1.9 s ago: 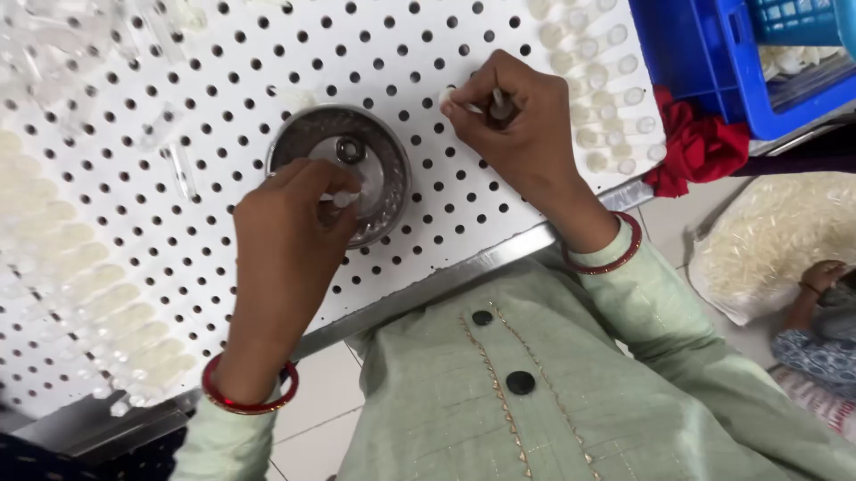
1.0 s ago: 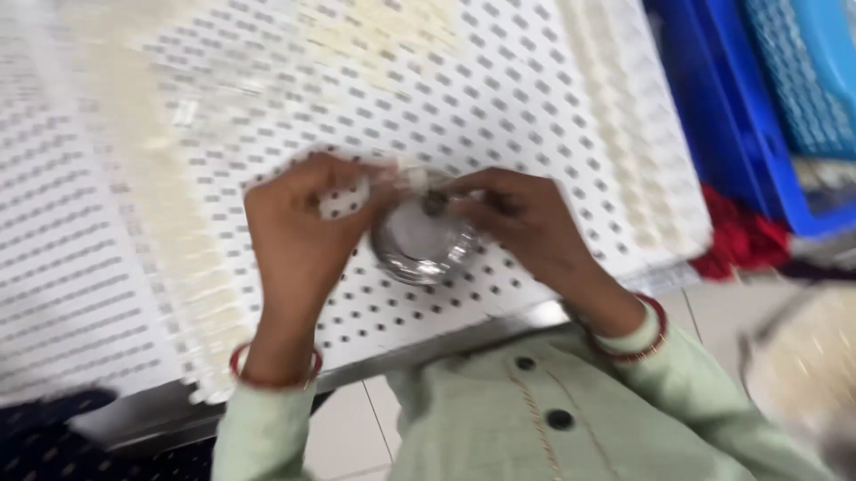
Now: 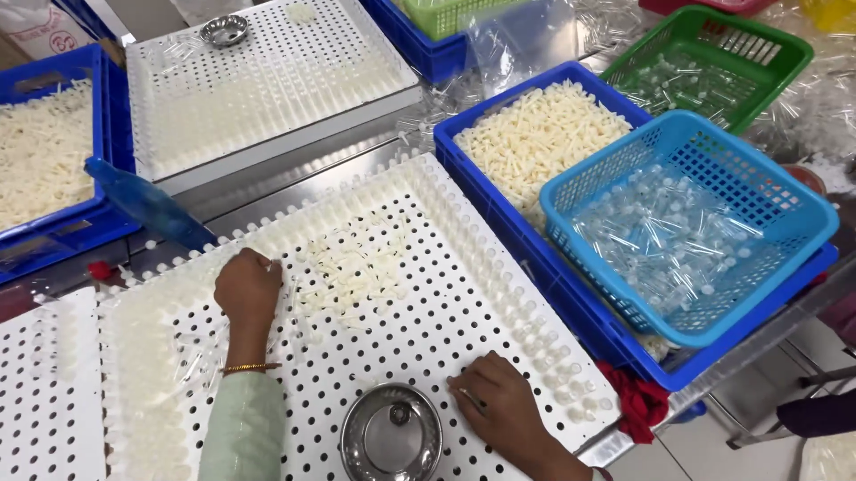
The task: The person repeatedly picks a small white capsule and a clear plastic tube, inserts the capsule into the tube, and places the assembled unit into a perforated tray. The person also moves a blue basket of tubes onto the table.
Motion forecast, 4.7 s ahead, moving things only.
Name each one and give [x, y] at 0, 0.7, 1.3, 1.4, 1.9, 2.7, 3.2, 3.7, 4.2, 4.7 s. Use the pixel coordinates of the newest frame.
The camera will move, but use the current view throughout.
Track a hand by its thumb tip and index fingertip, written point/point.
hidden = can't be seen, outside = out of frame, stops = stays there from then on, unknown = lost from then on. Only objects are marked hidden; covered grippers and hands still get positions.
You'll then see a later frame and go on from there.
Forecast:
clear plastic tube: hidden [382, 451] [393, 440] [401, 448] [276, 302] hidden hidden hidden hidden hidden
small white capsule: hidden [452, 393] [432, 443] [427, 448] [285, 297] hidden hidden hidden hidden hidden
handful of white capsules: hidden hidden hidden hidden hidden hidden hidden hidden [455, 277] [456, 335]
left hand: [278, 265]/[264, 267] [387, 454]/[391, 444] [374, 434]/[378, 425] [373, 438]/[378, 430] [287, 301]/[278, 292] [312, 255]/[306, 241] [340, 283]/[347, 261] [236, 307]/[237, 299] [270, 310]/[249, 294] [291, 434]/[287, 412]
right hand: [454, 398]/[453, 386] [451, 400]/[463, 394] [438, 444]/[445, 443] [432, 450]/[434, 448] [421, 311]/[437, 265] [348, 274]/[345, 248] [359, 290]/[349, 278] [360, 285]/[356, 277] [452, 244]/[441, 239] [438, 300]/[432, 300]

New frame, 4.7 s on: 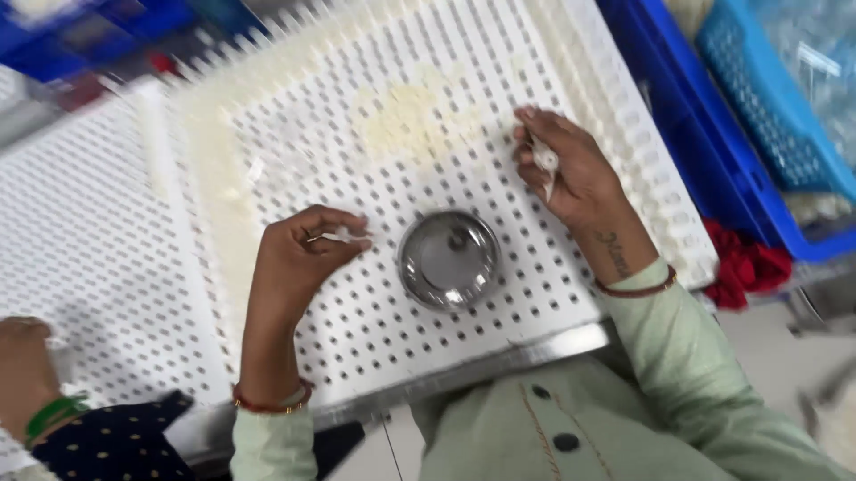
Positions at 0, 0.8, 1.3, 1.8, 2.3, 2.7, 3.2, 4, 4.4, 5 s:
handful of white capsules: [546, 163] [567, 252] [585, 259] [603, 265] [576, 225] [598, 230] [580, 255] [622, 254] [613, 265] [601, 260]
clear plastic tube: [340, 237] [462, 256] [478, 245] hidden hidden hidden hidden hidden hidden hidden
clear plastic tube: hidden hidden hidden hidden hidden [418, 215] [474, 244] [348, 54] hidden hidden
small white capsule: hidden hidden hidden hidden hidden hidden hidden hidden [600, 227] [579, 230]
left hand: [359, 242]/[355, 221] [454, 256]/[451, 240] [474, 255]/[472, 231] [342, 60]/[337, 39] [315, 141]/[309, 123] [434, 229]/[451, 207] [476, 245]/[475, 226] [356, 53]/[345, 43] [339, 55]/[335, 43] [369, 119]/[357, 102]
right hand: [532, 116]/[522, 118] [525, 254]/[519, 246] [520, 233]/[508, 238] [587, 210]/[559, 209] [540, 220]/[541, 210] [603, 199]/[581, 187] [539, 264]/[536, 253] [613, 204]/[579, 199] [611, 203]/[584, 230] [556, 229]/[556, 235]

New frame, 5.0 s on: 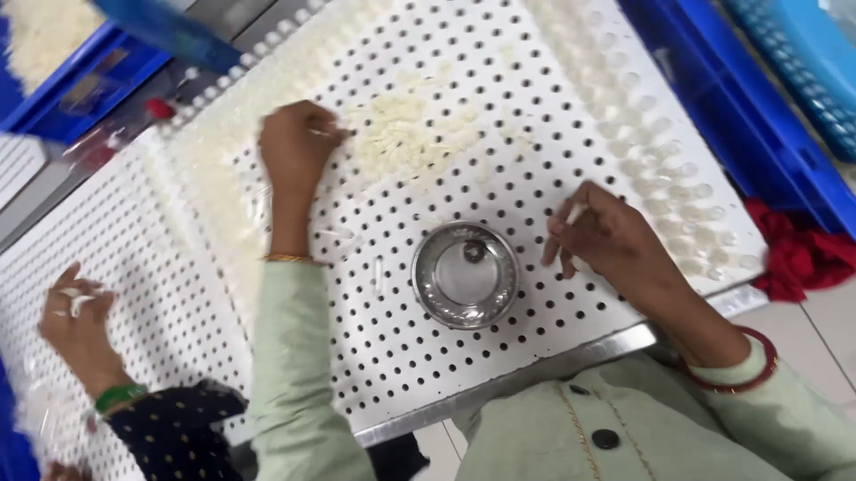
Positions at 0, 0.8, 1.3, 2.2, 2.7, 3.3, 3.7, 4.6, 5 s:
handful of white capsules: [609, 253] [591, 248] [598, 264] [622, 265] hidden hidden hidden hidden hidden
clear plastic tube: [325, 131] [441, 275] [472, 264] [309, 43] [314, 67] hidden hidden hidden hidden
small white capsule: [580, 223] [551, 231] [535, 270] [390, 127] [329, 66] hidden hidden hidden hidden
clear plastic tube: hidden hidden hidden hidden hidden hidden [360, 205] [471, 286] [467, 303]
small white capsule: hidden hidden hidden [580, 248] [545, 247] [547, 236] [543, 245] [521, 285] [514, 302]
left hand: [347, 135]/[330, 121] [449, 283]/[451, 256] [471, 265]/[463, 247] [326, 38]/[309, 32] [337, 78]/[325, 56] [360, 195]/[348, 194] [366, 225]/[358, 195] [464, 288]/[459, 272] [452, 300]/[451, 289]
right hand: [554, 227]/[556, 230] [544, 239]/[553, 231] [546, 280]/[542, 259] [592, 234]/[594, 231] [538, 251]/[554, 245] [540, 239]/[560, 239] [538, 243]/[556, 240] [535, 290]/[532, 272] [527, 306]/[523, 299]

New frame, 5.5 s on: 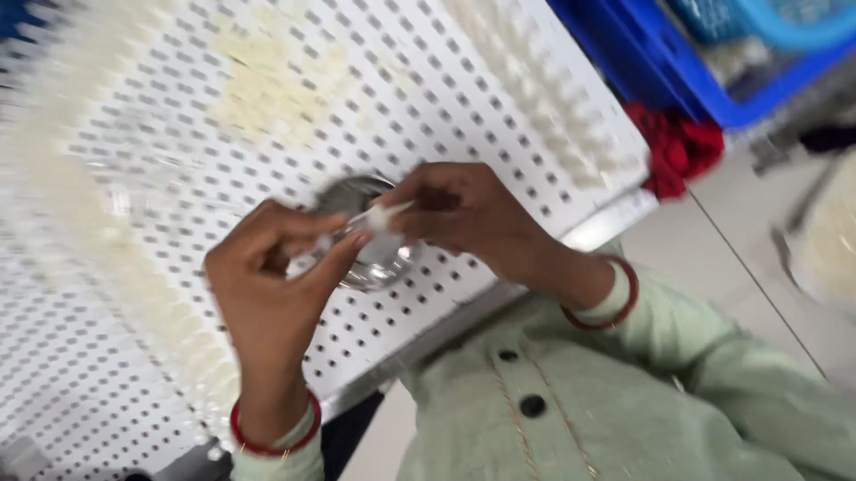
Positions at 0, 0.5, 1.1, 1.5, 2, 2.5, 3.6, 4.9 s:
clear plastic tube: hidden hidden hidden [170, 140] [273, 242] [343, 215] hidden hidden
small white capsule: hidden [460, 192] [474, 164] [492, 135] [468, 157] [438, 184] hidden hidden
left hand: [359, 232]/[336, 220] outside [188, 125]/[183, 124] [194, 142]/[167, 130] [283, 250]/[268, 232] [351, 222]/[347, 203] outside [195, 229]/[167, 213]
right hand: [406, 219]/[396, 217] [478, 205]/[485, 184] [471, 148]/[472, 135] [500, 143]/[508, 132] [431, 158]/[436, 149] [450, 196]/[442, 177] [462, 145]/[434, 100] [425, 162]/[439, 158]

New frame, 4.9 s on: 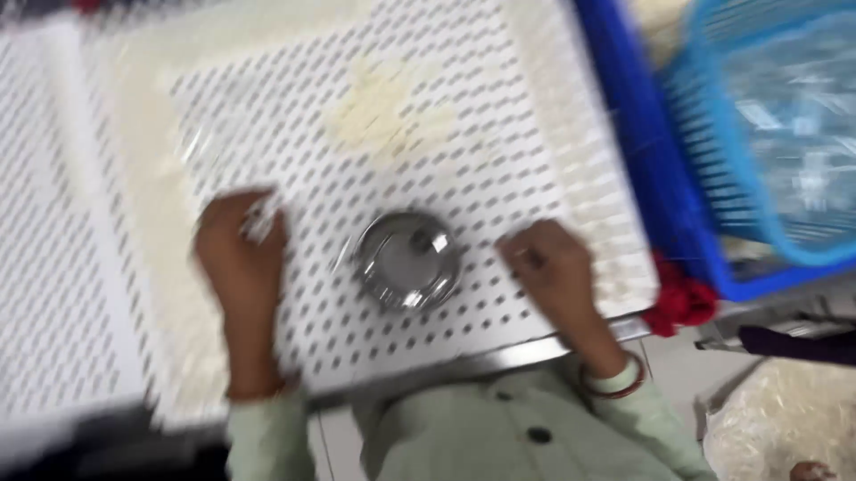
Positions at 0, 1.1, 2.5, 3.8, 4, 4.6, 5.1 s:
clear plastic tube: [262, 216] [416, 270] outside hidden hidden hidden hidden
handful of white capsules: hidden hidden hidden hidden hidden [502, 113] [524, 202]
small white capsule: hidden hidden hidden hidden hidden [483, 73] [499, 161]
left hand: [277, 216]/[265, 193] [416, 278]/[428, 258] outside [378, 97]/[372, 58] [292, 144]/[283, 110] [289, 214]/[297, 200] [407, 285]/[411, 259]
right hand: [500, 247]/[513, 250] [497, 242]/[517, 247] [437, 82]/[468, 17] [451, 50]/[461, 15] [460, 63]/[466, 39] [497, 71]/[488, 50] [520, 164]/[516, 157]

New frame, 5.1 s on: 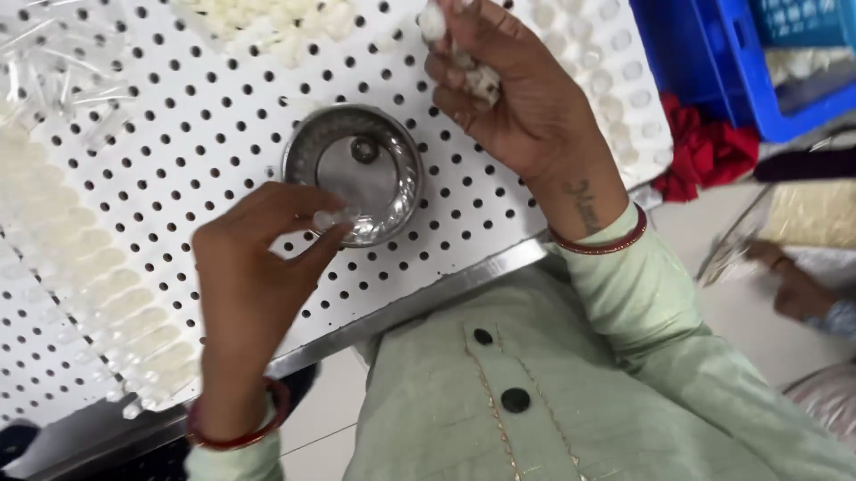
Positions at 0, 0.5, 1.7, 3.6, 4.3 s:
handful of white capsules: [479, 80] hidden [536, 154] hidden hidden
clear plastic tube: [334, 219] [353, 167] outside hidden hidden
small white capsule: [432, 23] [445, 168] outside hidden hidden
left hand: [348, 229]/[341, 198] [366, 175]/[364, 149] outside outside [137, 91]/[108, 77]
right hand: [463, 20]/[455, 9] [455, 179]/[457, 173] [511, 117]/[495, 105] unknown

